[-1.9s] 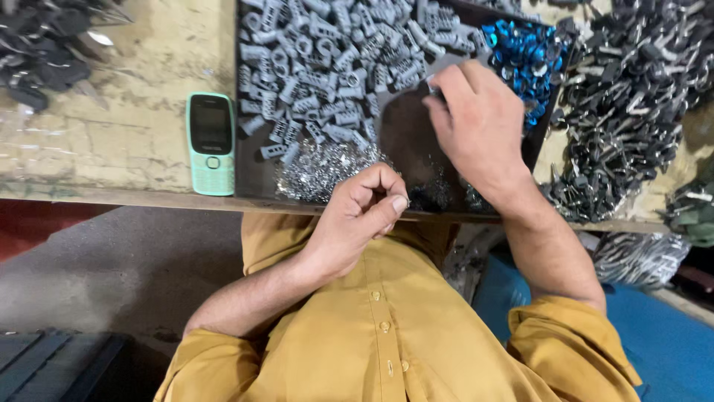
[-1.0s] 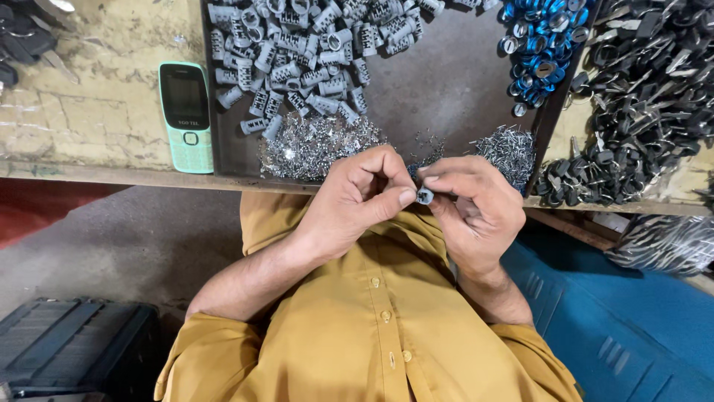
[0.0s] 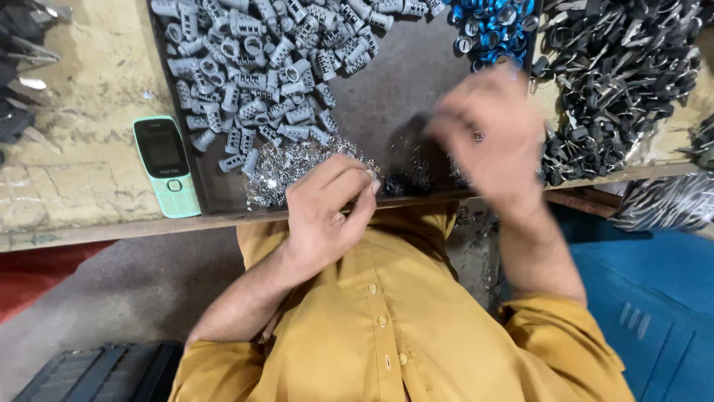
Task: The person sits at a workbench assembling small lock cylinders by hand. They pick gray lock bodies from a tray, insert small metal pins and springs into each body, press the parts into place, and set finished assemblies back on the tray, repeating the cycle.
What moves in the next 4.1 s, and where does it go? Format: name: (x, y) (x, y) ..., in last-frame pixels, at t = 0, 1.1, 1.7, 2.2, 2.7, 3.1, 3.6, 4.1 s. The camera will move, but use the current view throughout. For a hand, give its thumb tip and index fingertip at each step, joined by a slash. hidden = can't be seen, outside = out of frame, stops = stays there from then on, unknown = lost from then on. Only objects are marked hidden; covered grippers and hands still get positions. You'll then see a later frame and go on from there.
gray lock cylinder body: (371, 176) (391, 196) hidden hidden hidden (378, 187) (368, 189) (359, 190)
blue metal lock cap: hidden (396, 192) (389, 199) (382, 186) (384, 178) (385, 186) (392, 201) (374, 192)
black-headed keys on a ring: hidden hidden hidden hidden (683, 122) (420, 192) (412, 192) (399, 186)
left hand: (372, 182)/(367, 183) (404, 211)/(399, 204) (394, 207)/(383, 199) (407, 189)/(409, 171) (398, 180)/(410, 168) (403, 198)/(405, 180) (388, 207)/(400, 187) (377, 202)/(374, 187)
right hand: (438, 123)/(444, 120) (420, 200)/(411, 184) (405, 222)/(404, 196) (472, 154)/(490, 125) outside (432, 198)/(443, 184) (415, 199)/(425, 192) (415, 196)/(401, 177)

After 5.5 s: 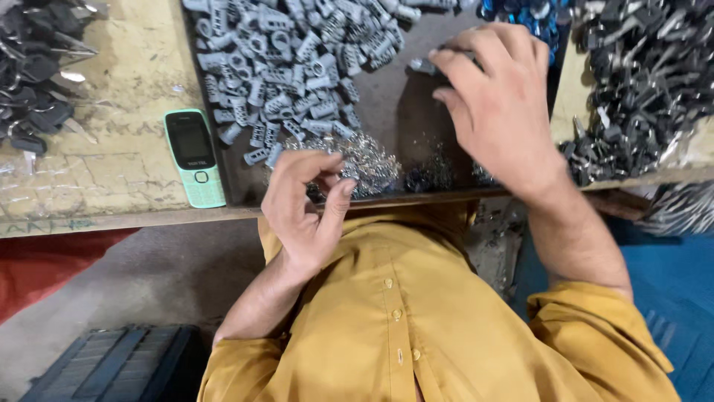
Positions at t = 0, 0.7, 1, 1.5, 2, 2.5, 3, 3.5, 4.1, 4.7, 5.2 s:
left hand: (354, 174)/(334, 156) (322, 189)/(316, 182) (341, 202)/(335, 193) (380, 218)/(381, 213) (364, 190)/(366, 175) (409, 226)/(403, 221) (374, 200)/(365, 199) (371, 206)/(362, 203) (403, 205)/(400, 205) (415, 204)/(410, 205) (422, 200)/(418, 203)
right hand: (447, 94)/(438, 69) (374, 179)/(369, 168) (376, 179)/(374, 170) (391, 219)/(401, 206) (437, 192)/(446, 183) (409, 223)/(422, 215) (432, 153)/(428, 134) (422, 144)/(424, 138) (424, 207)/(424, 199) (431, 202)/(435, 186) (543, 160)/(550, 157)

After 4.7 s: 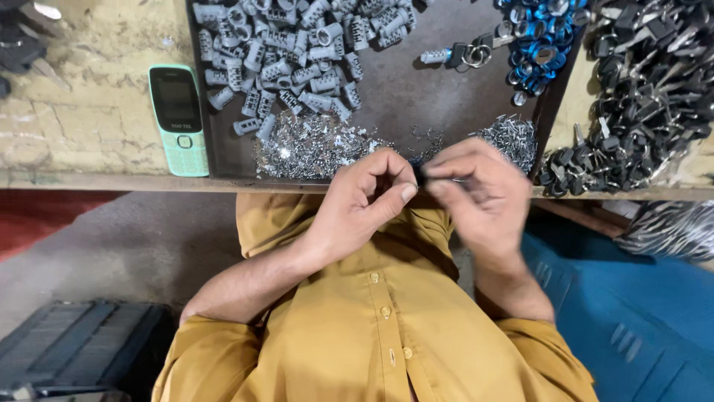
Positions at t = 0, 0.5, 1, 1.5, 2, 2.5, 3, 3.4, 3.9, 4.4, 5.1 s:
gray lock cylinder body: hidden hidden hidden hidden hidden hidden hidden hidden hidden (334, 64) (398, 190)
left hand: (412, 189)/(406, 191) (419, 187)/(415, 190) (436, 210)/(433, 204) (415, 211)/(413, 205) (392, 190)/(393, 197) (392, 195)/(395, 199) (393, 193)/(398, 198) (396, 196)/(389, 196) (341, 185)/(337, 188) (327, 167)/(322, 169) (376, 188)/(373, 187)
right hand: (429, 187)/(435, 172) (545, 159)/(553, 155) (465, 198)/(471, 190) (428, 198)/(428, 188) (410, 198)/(421, 194) (406, 199)/(422, 196) (404, 197)/(420, 192) (404, 200)/(422, 190) (341, 94)/(338, 75) (342, 77)/(337, 55) (392, 183)/(402, 172)

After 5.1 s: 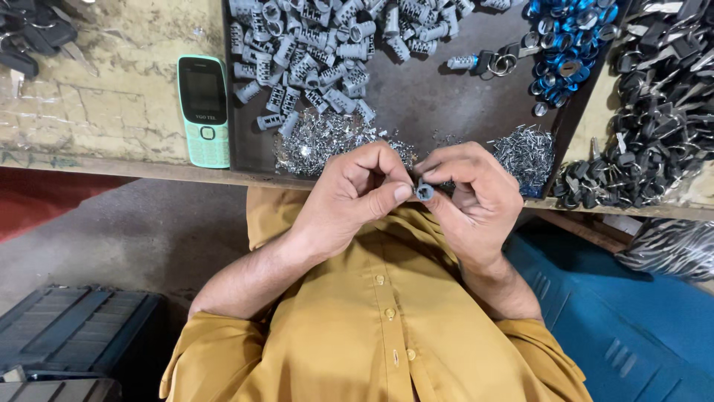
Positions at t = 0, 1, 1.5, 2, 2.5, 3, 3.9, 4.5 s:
gray lock cylinder body: (460, 63) (460, 63) (460, 63) (460, 63) (460, 63) (460, 63) (413, 200) (399, 221)
blue metal lock cap: (474, 61) (474, 61) (474, 61) (474, 61) (474, 61) (474, 61) (422, 201) hidden
black-headed keys on a ring: (500, 63) (500, 63) (500, 63) (500, 63) (500, 63) (500, 63) (436, 186) (435, 207)
gray lock cylinder body: (425, 192) (428, 207) (430, 199) (432, 191) (434, 182) (430, 213) (405, 153) hidden
blue metal lock cap: hidden hidden hidden hidden (444, 175) (441, 199) (417, 156) hidden
left hand: (405, 190)/(400, 188) (421, 204)/(401, 202) (417, 179)/(416, 176) (401, 164)/(399, 155) (436, 193)/(429, 184) (442, 204)/(450, 147) (415, 162)/(423, 143) (432, 203)/(449, 187)
right hand: (419, 185)/(431, 175) (436, 194)/(443, 195) (431, 187)/(445, 168) (548, 43)/(544, 31) (447, 190)/(454, 171) (413, 220)/(438, 179) (453, 188)/(460, 161) (444, 208)/(460, 182)

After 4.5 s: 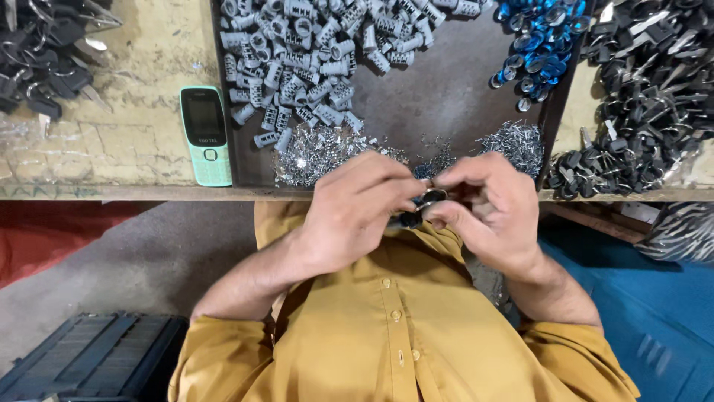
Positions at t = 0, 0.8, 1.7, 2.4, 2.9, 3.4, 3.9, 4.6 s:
left hand: (412, 199)/(423, 182) (338, 165)/(333, 157) (358, 188)/(345, 179) (396, 206)/(408, 191) (425, 224)/(424, 217) (356, 208)/(347, 209) (241, 141)/(247, 128) (247, 139)/(256, 126)
right hand: (428, 204)/(441, 178) (385, 133)/(382, 126) (404, 120)/(402, 113) (503, 175)/(507, 172) (429, 217)/(445, 217) (483, 209)/(485, 199) (500, 124)/(491, 120) (502, 150)/(506, 137)

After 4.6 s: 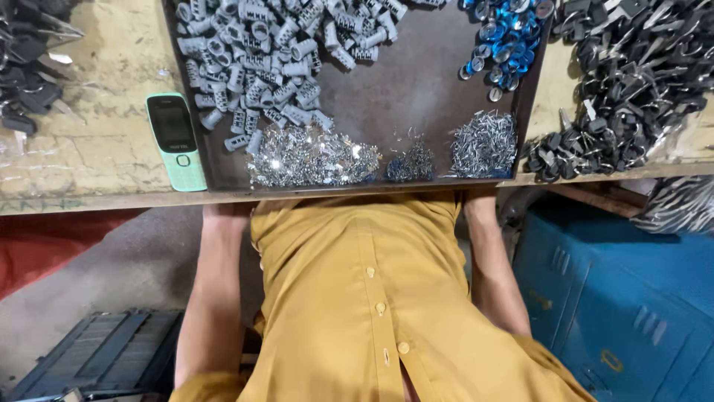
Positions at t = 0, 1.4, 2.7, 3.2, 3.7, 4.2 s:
left hand: (221, 142)/(231, 128) (333, 193)/(326, 193) (378, 154)/(375, 157) (378, 170)/(379, 175) (370, 157)/(369, 159) (383, 157)/(379, 159)
right hand: (477, 138)/(481, 124) (447, 196)/(456, 194) (394, 157)/(397, 153) (395, 172)/(399, 163) (477, 147)/(480, 114) (521, 140)/(522, 138)

